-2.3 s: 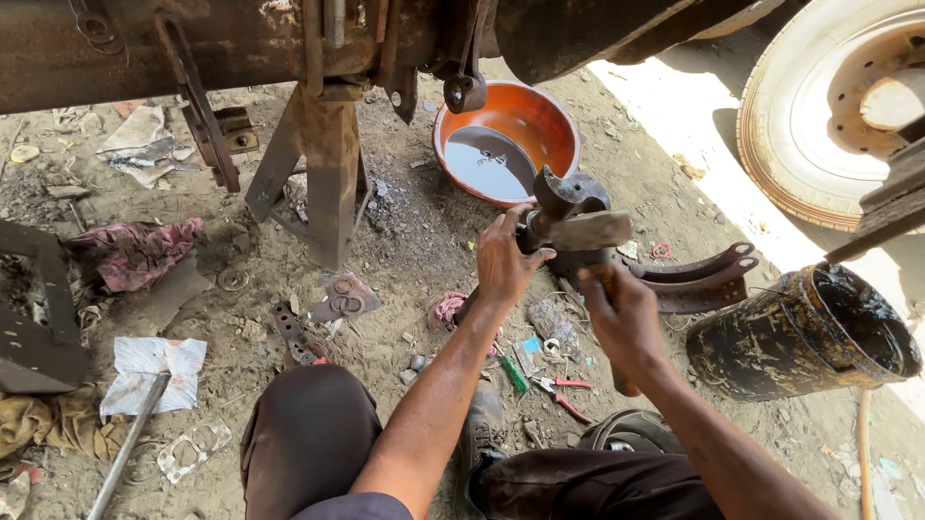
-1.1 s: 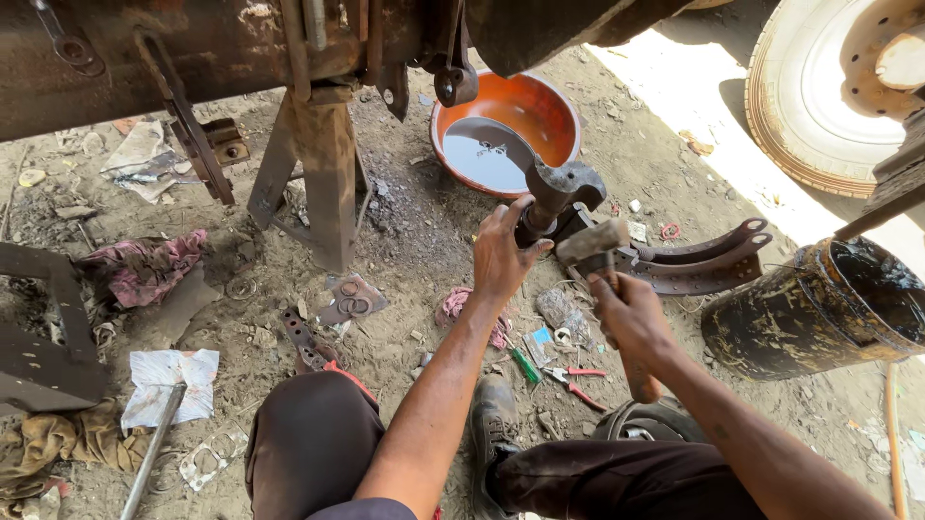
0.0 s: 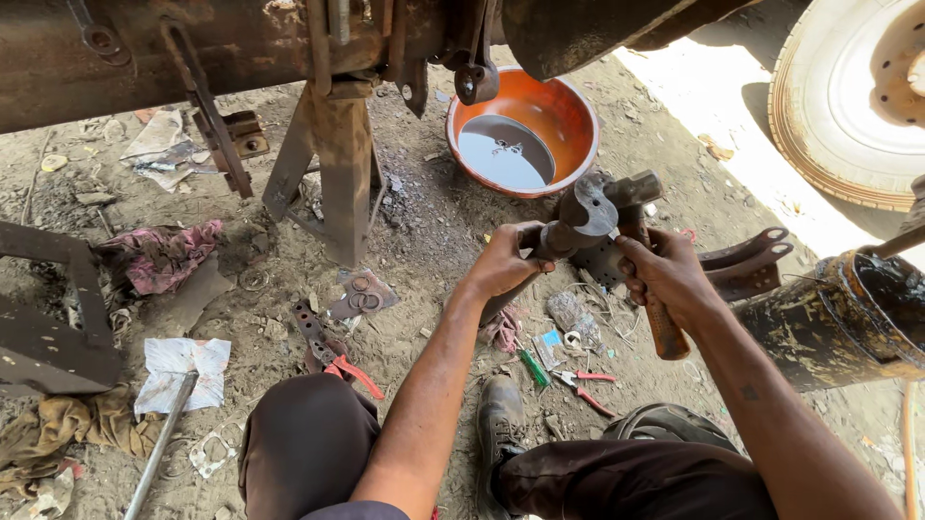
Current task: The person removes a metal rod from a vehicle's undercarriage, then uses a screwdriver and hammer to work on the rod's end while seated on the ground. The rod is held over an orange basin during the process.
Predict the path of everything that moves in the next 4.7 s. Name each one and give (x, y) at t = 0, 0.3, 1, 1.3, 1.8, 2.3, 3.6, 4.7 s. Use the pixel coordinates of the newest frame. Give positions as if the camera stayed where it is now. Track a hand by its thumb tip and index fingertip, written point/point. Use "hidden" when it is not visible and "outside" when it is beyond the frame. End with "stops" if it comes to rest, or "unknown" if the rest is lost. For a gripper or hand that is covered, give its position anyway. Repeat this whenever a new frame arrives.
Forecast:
hammer with wooden handle: (645, 253) (655, 251) (615, 291) (635, 273) (638, 286) (646, 284) (656, 312) (659, 315)
left hand: (555, 268)/(560, 239) (549, 261)/(554, 233) (537, 250)/(535, 202) (545, 252)/(540, 203) (550, 255)/(545, 206) (565, 263)/(551, 230) (565, 266)/(542, 237) (570, 255)/(561, 239)
right hand: (621, 239)/(622, 249) (633, 239)/(628, 249) (596, 283)/(602, 293) (621, 260)/(622, 267) (617, 274)/(622, 281) (621, 275)/(623, 291) (626, 301)/(630, 320) (630, 305)/(636, 321)

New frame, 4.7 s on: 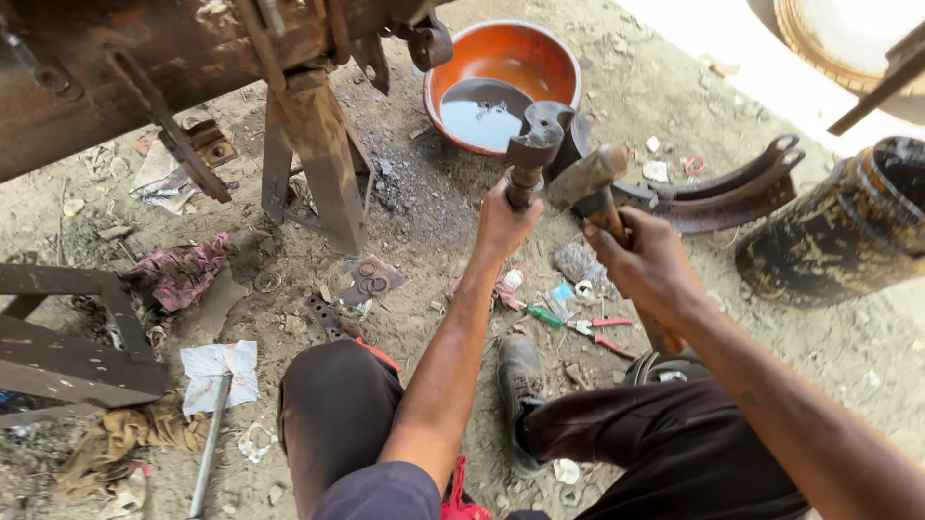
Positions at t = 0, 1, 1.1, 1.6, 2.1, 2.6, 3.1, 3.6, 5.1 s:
metal rod with S-shaped cam head: (522, 185) (498, 168) (497, 170) (500, 195) (491, 205) (499, 220) (501, 233) (507, 218) (529, 196)
hammer with wooden handle: (619, 238) (572, 219) (565, 218) (609, 214) (600, 229) (605, 228) (596, 227) (587, 254) (604, 249)
left hand: (539, 199)/(529, 186) (519, 182)/(504, 168) (518, 183)/(505, 169) (519, 208)/(512, 204) (517, 219)/(508, 218) (526, 245)/(518, 227) (522, 265)/(522, 228) (536, 230)/(531, 226) (547, 223)/(524, 195)
right hand: (588, 234)/(599, 249) (551, 210)/(554, 228) (546, 210)/(552, 222) (587, 204)/(582, 224) (570, 220)/(569, 239) (582, 218)/(575, 227) (572, 226)/(571, 238) (563, 238)/(569, 260) (578, 236)/(579, 254)

